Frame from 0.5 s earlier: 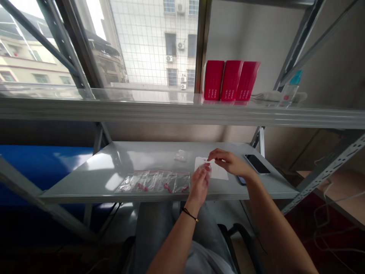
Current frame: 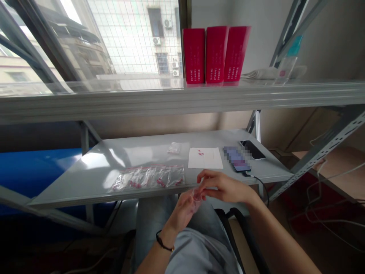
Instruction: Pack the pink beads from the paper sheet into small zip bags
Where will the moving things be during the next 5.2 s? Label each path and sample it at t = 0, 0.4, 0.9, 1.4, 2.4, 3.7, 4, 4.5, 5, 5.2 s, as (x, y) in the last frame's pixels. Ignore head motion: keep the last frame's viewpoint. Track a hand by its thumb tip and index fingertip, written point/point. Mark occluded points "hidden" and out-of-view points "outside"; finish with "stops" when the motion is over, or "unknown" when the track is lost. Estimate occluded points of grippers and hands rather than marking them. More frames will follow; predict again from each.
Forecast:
small clear zip bag: (198, 196) (192, 221) (187, 221) (188, 227) (127, 176) hidden hidden hidden hidden hidden
small clear zip bag: (175, 148) (175, 148) (175, 148) (175, 148) (175, 148) (188, 167) (192, 175) (191, 181) (192, 186) (192, 184)
left hand: (191, 196)/(204, 195) (190, 222)/(194, 218) (184, 220)/(185, 226) (186, 224)/(187, 233) (131, 168)/(132, 172) (186, 169)/(192, 163) (190, 180)/(197, 176) (192, 185)/(193, 174) (196, 199)/(198, 175) (197, 193)/(197, 174)
right hand: (204, 193)/(199, 197) (200, 218)/(197, 223) (191, 218)/(195, 225) (189, 225)/(193, 231) (210, 203)/(215, 215) (209, 192)/(200, 188) (202, 190)/(191, 183) (201, 190)/(192, 189) (198, 195)/(192, 196) (201, 195)/(193, 193)

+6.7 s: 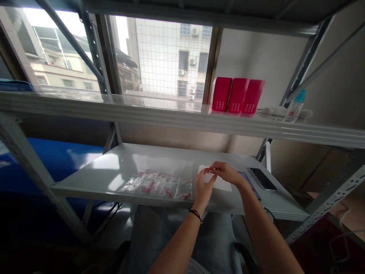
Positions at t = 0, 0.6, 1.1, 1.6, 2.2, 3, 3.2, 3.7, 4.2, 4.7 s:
small clear zip bag: (208, 177) (201, 175) (202, 174) (202, 174) (202, 174) (203, 175) (203, 175) (206, 177) (206, 177) (213, 198)
left hand: (215, 175)/(210, 169) (206, 171)/(202, 167) (207, 171)/(204, 168) unknown
right hand: (210, 170)/(209, 171) (209, 172)/(208, 172) (206, 169)/(208, 168) (209, 169)/(208, 169) (211, 171)/(209, 172) (211, 172)/(210, 175) (212, 173)/(210, 175) (210, 168)/(209, 169) (209, 170)/(207, 172) (219, 197)/(212, 198)

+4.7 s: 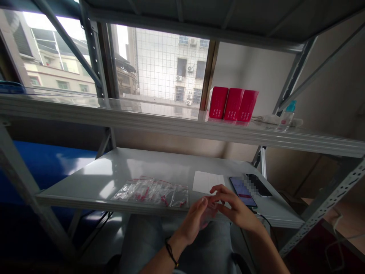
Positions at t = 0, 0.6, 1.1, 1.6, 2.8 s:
small clear zip bag: (210, 206) (182, 247) (182, 248) (184, 246) (183, 254)
left hand: (206, 199)/(215, 203) (179, 243)/(178, 256) (178, 241)/(176, 252) (181, 247)/(180, 254) (183, 247)/(177, 263)
right hand: (216, 205)/(210, 206) (184, 251)/(182, 242) (185, 247)/(190, 257) (186, 245)/(189, 259) (184, 247)/(198, 260)

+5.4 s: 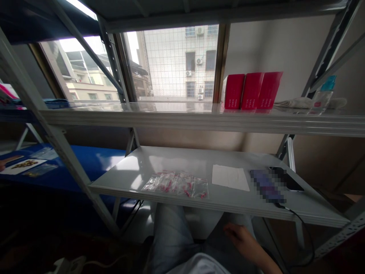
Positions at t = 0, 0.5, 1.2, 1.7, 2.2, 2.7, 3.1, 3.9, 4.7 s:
small clear zip bag: hidden (160, 170) (173, 167) (206, 243) (203, 233) (209, 239) (208, 240) (207, 241) (211, 242)
right hand: (226, 231)/(223, 234) (227, 231)/(224, 237) (224, 231)/(222, 238) (208, 235)/(210, 245) (209, 232)/(211, 240) (205, 237)/(211, 245) (209, 248)/(214, 256) (208, 238)/(209, 240) (214, 239)/(208, 232)

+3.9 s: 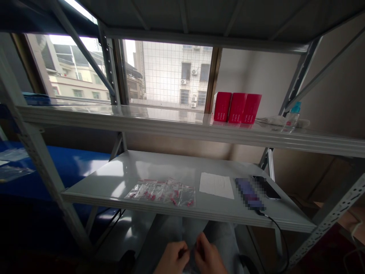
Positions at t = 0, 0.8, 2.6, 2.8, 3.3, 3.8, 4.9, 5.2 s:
small clear zip bag: hidden hidden hidden hidden hidden (161, 188) (201, 238) (192, 265)
small clear zip bag: (192, 255) (195, 255) (188, 223) (186, 186) (189, 171) stops
bunch of pink beads: hidden hidden (195, 236) (207, 247) (210, 202) (212, 178) (217, 184) (217, 184)
left hand: (189, 252)/(186, 262) (200, 268)/outside (194, 220)/(194, 210) (188, 182)/(193, 184) (183, 165)/(181, 162) (173, 182)/(169, 178) (200, 236)/(204, 244) (189, 255)/(193, 262)
right hand: (193, 251)/(193, 253) (198, 252)/(193, 244) (198, 230)/(194, 229) (209, 228)/(208, 232) (220, 175)/(221, 185) (212, 177)/(213, 178) (203, 236)/(200, 247) (196, 266)/(193, 273)

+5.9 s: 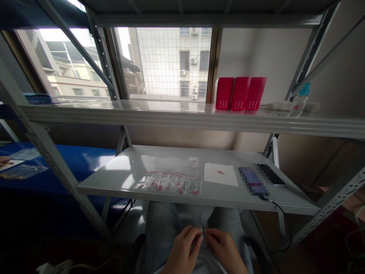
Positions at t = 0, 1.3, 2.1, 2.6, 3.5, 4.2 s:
small clear zip bag: (204, 232) (203, 240) (200, 215) (190, 205) hidden (182, 163)
bunch of pink beads: hidden hidden (209, 221) (201, 217) (226, 166) (214, 167)
left hand: (200, 237)/(203, 240) (196, 239)/(199, 246) (205, 236)/(217, 235) (204, 204)/(199, 201) unknown
right hand: (204, 232)/(200, 239) (206, 239)/(205, 246) (207, 227)/(206, 223) (205, 208)/(200, 204) (222, 156)/(222, 163) (213, 164)/(215, 165)

